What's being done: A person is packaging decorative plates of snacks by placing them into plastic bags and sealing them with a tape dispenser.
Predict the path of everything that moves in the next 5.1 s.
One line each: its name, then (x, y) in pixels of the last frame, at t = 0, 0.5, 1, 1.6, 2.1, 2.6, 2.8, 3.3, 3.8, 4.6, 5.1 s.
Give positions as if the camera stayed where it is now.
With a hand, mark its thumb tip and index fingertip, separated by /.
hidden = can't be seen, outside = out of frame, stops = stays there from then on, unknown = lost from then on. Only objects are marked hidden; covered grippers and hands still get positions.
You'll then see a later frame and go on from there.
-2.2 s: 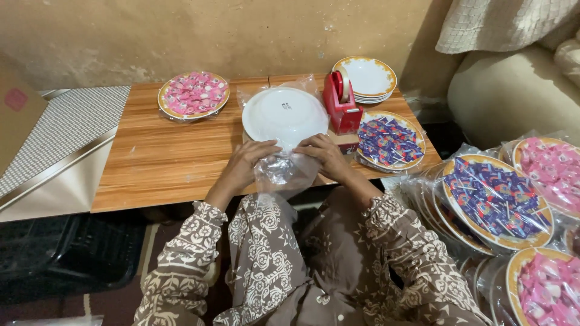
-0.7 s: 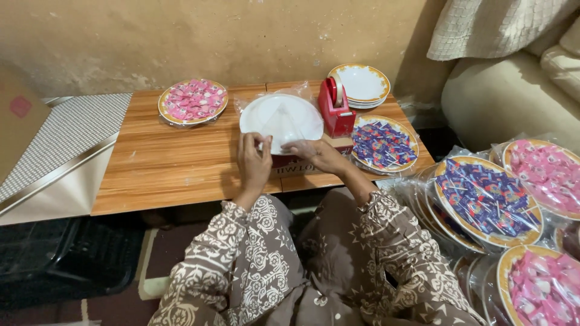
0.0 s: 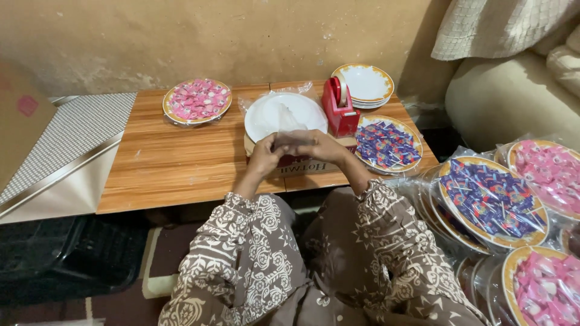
left hand: (287, 151)/(288, 139) (291, 147)/(290, 136) (297, 142)/(294, 136) (294, 141)/(292, 134) (287, 136)/(286, 132) (294, 137)/(291, 127) (290, 140)/(288, 138) (277, 113)/(282, 109) (278, 89)/(282, 93) (286, 147)/(283, 140) (286, 145)/(286, 140)
right hand: (296, 154)/(285, 140) (295, 146)/(295, 142) (278, 108)/(284, 120) (283, 113)/(292, 111) (315, 94)/(309, 82) (299, 134)/(294, 130) (299, 134)/(293, 133) (300, 134)/(294, 134) (301, 135)/(296, 136) (300, 146)/(300, 146) (296, 134)/(294, 134)

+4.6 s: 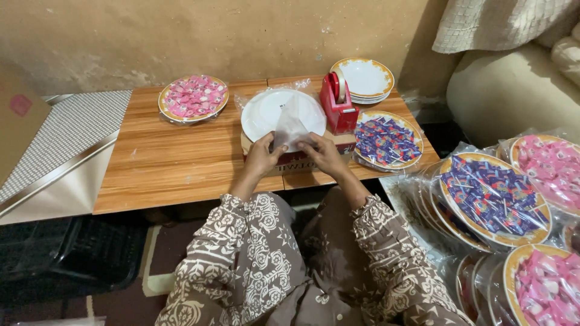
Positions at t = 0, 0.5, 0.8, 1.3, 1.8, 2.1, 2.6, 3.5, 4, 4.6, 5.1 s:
white plate in clear plastic bag: (284, 119) (281, 119) (282, 122) (282, 127) stops
left hand: (283, 148)/(280, 140) (283, 145)/(284, 140) (285, 144)/(284, 139) (286, 121)/(289, 121) (276, 127)/(288, 124) (284, 132)/(286, 117) (282, 131)/(278, 136) (283, 139)/(282, 138) (281, 136)/(288, 135) (283, 144)/(282, 143) (279, 144)/(283, 140)
right hand: (297, 146)/(298, 147) (293, 135)/(292, 134) (296, 132)/(290, 127) (292, 122)/(293, 116) (296, 121)/(298, 115) (298, 134)/(294, 113) (299, 133)/(297, 130) (300, 140)/(301, 136) (299, 149)/(297, 135) (302, 147)/(303, 142) (300, 152)/(299, 137)

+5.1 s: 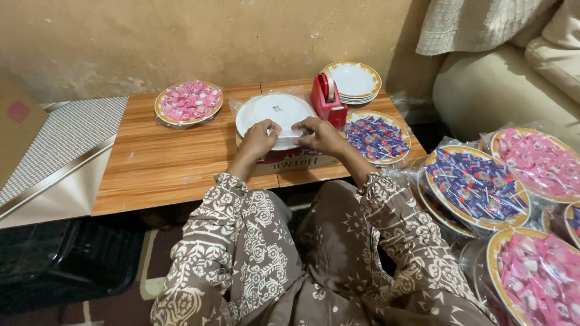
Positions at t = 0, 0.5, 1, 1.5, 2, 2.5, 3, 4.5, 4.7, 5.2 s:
strip of clear tape: hidden hidden hidden hidden hidden hidden (343, 96) (339, 112) (339, 114) (322, 137)
left hand: (275, 136)/(280, 133) (277, 138)/(276, 136) (275, 134)/(271, 131) (283, 133)/(277, 124) stops
right hand: (296, 143)/(295, 129) (300, 139)/(300, 135) (297, 132)/(300, 130) (298, 133)/(300, 128) (299, 132)/(300, 126) (298, 129)/(298, 124) (346, 100)/(349, 100) (339, 114)/(342, 117) (341, 114)/(342, 119) (328, 127)/(330, 127)

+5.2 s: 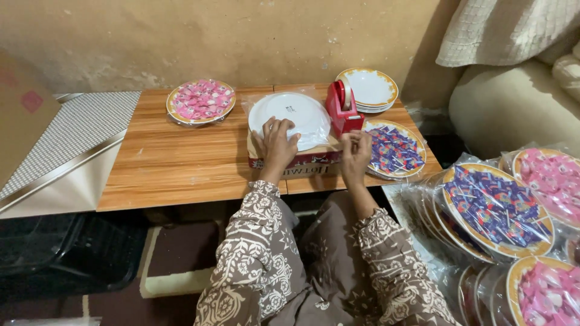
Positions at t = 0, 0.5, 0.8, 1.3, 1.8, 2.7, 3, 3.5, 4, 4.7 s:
white plate in clear plastic bag: (290, 120) (289, 119) (291, 119) (291, 119) (290, 118) (290, 123) (291, 131) (289, 129) (295, 132) (297, 133)
strip of clear tape: (336, 145) (311, 126) (305, 131) (301, 131) (301, 131) hidden hidden hidden hidden hidden
left hand: (298, 136)/(294, 127) (296, 135)/(294, 126) (297, 135)/(294, 127) (298, 135)/(294, 127) (298, 136)/(295, 126) (282, 125)/(272, 109) (269, 130)/(268, 111) (282, 131)/(278, 117) (272, 120)/(277, 109) (277, 132)/(277, 113)
right hand: (343, 135)/(345, 135) (313, 129)/(318, 117) (312, 132)/(305, 130) (303, 135)/(303, 128) (310, 134)/(301, 125) (315, 129)/(305, 126) (318, 130)/(303, 127) (312, 137)/(308, 132) (315, 143)/(304, 141) (338, 134)/(324, 128)

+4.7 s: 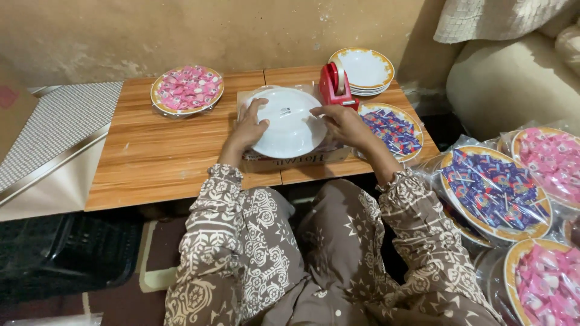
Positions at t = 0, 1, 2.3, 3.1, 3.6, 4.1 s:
left hand: (265, 121)/(265, 101) (297, 152)/(295, 147) (293, 146)/(292, 139) (290, 144)/(285, 147) stops
right hand: (328, 122)/(313, 116) (310, 150)/(309, 144) (301, 141)/(297, 136) (301, 142)/(304, 140) stops

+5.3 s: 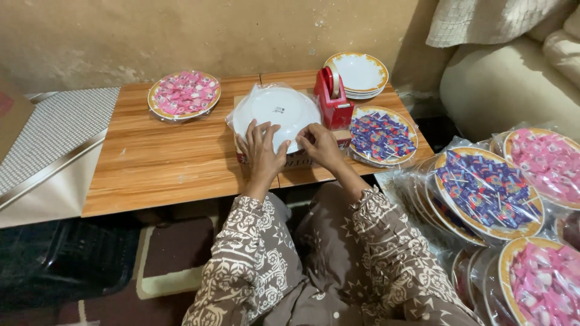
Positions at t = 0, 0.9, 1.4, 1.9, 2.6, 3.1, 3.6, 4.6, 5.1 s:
strip of clear tape: hidden (344, 94) (345, 106) (344, 110) (330, 127) (300, 132) (291, 138) (289, 138) hidden
left hand: (288, 142)/(279, 129) (288, 140)/(279, 126) (288, 140)/(279, 125) (287, 139)/(278, 125) (286, 138)/(277, 124) (284, 141)/(278, 126) (284, 141)/(277, 126) (283, 141)/(277, 126) (282, 124)/(270, 124)
right hand: (299, 140)/(300, 137) (344, 98)/(350, 102) (348, 108)/(350, 109) (346, 109)/(348, 113) (329, 122)/(330, 124) (296, 136)/(306, 119) (293, 142)/(291, 137) (296, 140)/(291, 134) (316, 130)/(312, 116)

